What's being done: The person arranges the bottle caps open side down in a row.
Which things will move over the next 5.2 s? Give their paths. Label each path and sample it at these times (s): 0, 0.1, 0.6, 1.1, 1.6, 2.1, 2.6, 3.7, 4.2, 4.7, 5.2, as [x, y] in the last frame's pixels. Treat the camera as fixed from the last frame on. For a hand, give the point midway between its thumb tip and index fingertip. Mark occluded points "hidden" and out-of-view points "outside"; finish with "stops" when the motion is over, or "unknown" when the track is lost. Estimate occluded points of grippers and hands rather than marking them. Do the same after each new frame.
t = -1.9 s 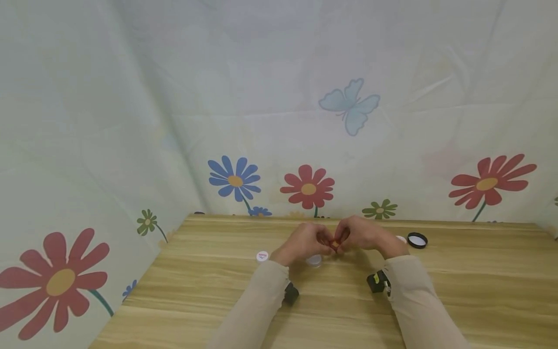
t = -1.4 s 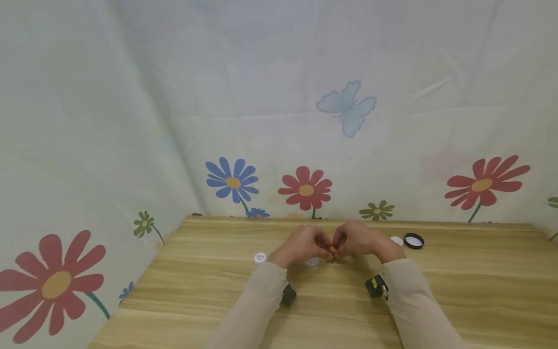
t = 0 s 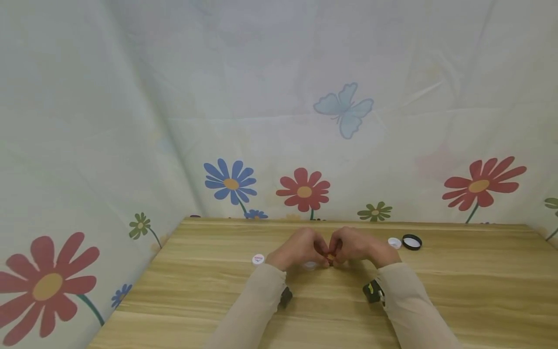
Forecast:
yellow bottle cap: hidden hidden hidden hidden [355, 243] [355, 243] [355, 243] [354, 241] [354, 240] [352, 236] [347, 233]
left hand: [322, 256] [322, 257] [324, 248] [329, 233] [338, 231] [344, 230] [344, 235] [343, 237] [341, 237] [340, 233] [337, 232]
right hand: [326, 257] [326, 257] [331, 248] [332, 234] [340, 231] [347, 231] [350, 234] [349, 240] [349, 239] [347, 235] [343, 232]

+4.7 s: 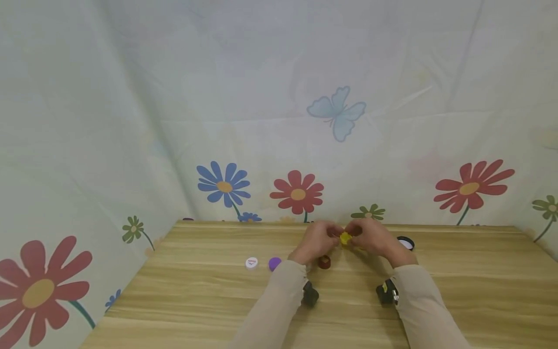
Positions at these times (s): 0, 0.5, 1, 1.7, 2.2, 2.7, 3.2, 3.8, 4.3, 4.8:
yellow bottle cap: [345, 238] [340, 235] [339, 232] [338, 231] [339, 233] [338, 233] [339, 236] [340, 242] [341, 248] [342, 251]
left hand: [333, 235] [331, 234] [328, 232] [328, 230] [329, 230] [330, 232] [332, 236] [332, 242] [333, 247] [333, 251]
right hand: [340, 237] [336, 234] [335, 233] [335, 231] [335, 230] [334, 232] [335, 237] [336, 241] [337, 248] [338, 251]

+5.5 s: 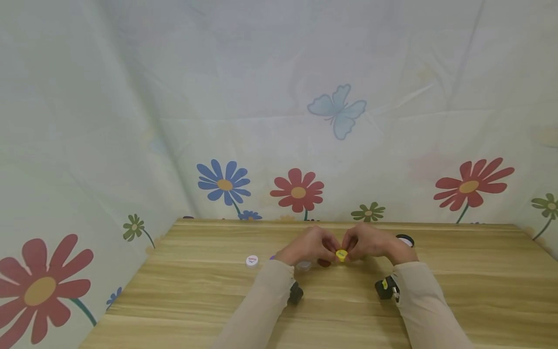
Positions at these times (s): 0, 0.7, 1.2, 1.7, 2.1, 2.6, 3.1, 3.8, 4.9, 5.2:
left hand: [333, 255] [333, 257] [332, 257] [333, 258] [333, 258] [334, 259] [335, 258] [336, 256] [348, 235] [351, 235]
right hand: [338, 253] [340, 256] [340, 257] [341, 259] [341, 259] [341, 259] [341, 259] [338, 259] [352, 236] [356, 235]

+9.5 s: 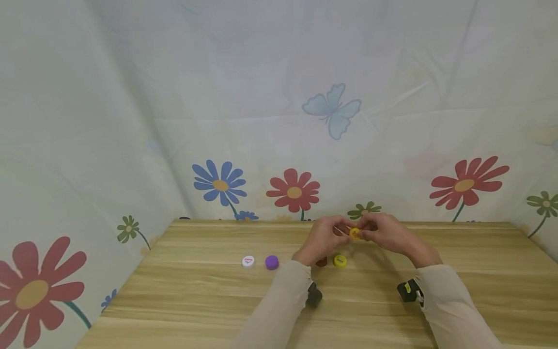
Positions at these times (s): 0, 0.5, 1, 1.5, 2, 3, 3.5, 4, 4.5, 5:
orange bottle cap: [355, 233] [354, 234] [354, 234] [356, 237] [356, 242] [358, 254] [359, 258] [360, 259] stops
left hand: [346, 231] [345, 231] [345, 233] [348, 237] [349, 243] [349, 254] [350, 257] [350, 259] [350, 259] [355, 251]
right hand: [350, 231] [350, 231] [350, 233] [350, 237] [352, 242] [356, 253] [357, 257] [358, 258] [358, 259] [362, 240]

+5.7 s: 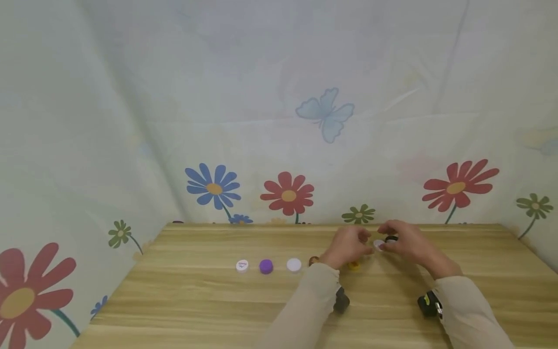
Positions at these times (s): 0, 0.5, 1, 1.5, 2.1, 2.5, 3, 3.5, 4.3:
white bottle cap with a small printed mark: [379, 244] [380, 244] [380, 242] [376, 237] [374, 234] [373, 234] [374, 235] [374, 236] [374, 251]
right hand: [371, 238] [372, 244] [370, 242] [367, 235] [368, 236] [367, 235] [368, 233] [366, 237] [367, 252]

